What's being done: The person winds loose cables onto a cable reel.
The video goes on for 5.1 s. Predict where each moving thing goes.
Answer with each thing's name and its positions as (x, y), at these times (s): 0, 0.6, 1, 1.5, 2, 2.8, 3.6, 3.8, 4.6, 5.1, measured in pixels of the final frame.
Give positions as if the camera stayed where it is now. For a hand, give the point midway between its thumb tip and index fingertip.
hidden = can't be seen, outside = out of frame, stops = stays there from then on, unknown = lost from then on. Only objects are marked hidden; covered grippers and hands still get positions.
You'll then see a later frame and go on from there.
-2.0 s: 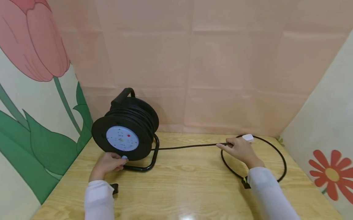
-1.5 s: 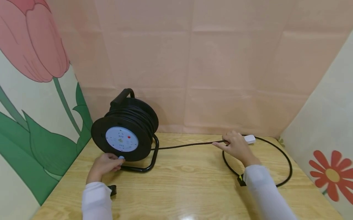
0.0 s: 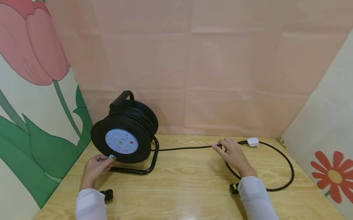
left hand: (121, 159) (123, 161) (121, 159) (114, 154) (108, 146) (103, 139) (102, 133) (103, 129) (111, 125) (120, 124)
right hand: (224, 149) (228, 146) (228, 149) (222, 152) (222, 155) (221, 154) (225, 152) (225, 151) (220, 152) (217, 151)

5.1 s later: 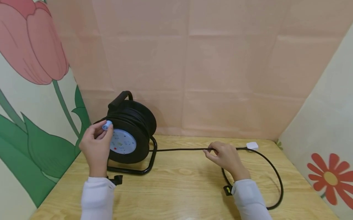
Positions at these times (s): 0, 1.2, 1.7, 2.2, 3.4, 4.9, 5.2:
black cable with white plug: (212, 149) (206, 152) (205, 152) (204, 150) (197, 148) (189, 145) (199, 141)
left hand: (118, 124) (133, 126) (138, 129) (141, 131) (150, 139) (153, 154) (152, 157)
right hand: (215, 152) (208, 154) (207, 154) (209, 153) (203, 152) (195, 148) (205, 145)

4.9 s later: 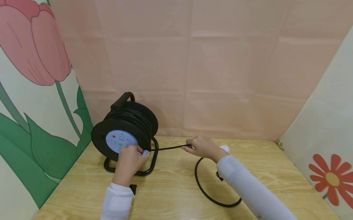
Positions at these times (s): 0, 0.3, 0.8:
black cable with white plug: (190, 146) (201, 142) hidden
right hand: (196, 149) (206, 146) unknown

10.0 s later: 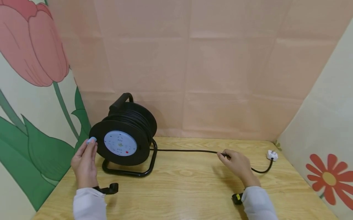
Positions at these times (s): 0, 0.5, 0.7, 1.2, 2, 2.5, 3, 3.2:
black cable with white plug: (222, 154) (218, 155) (217, 156) (212, 157) (205, 155) (201, 151) (198, 152) hidden
left hand: (102, 139) (101, 135) (101, 133) (104, 129) (112, 127) (117, 126) (122, 125) unknown
right hand: (229, 157) (224, 158) (221, 158) (217, 159) (210, 156) (205, 153) (202, 152) unknown

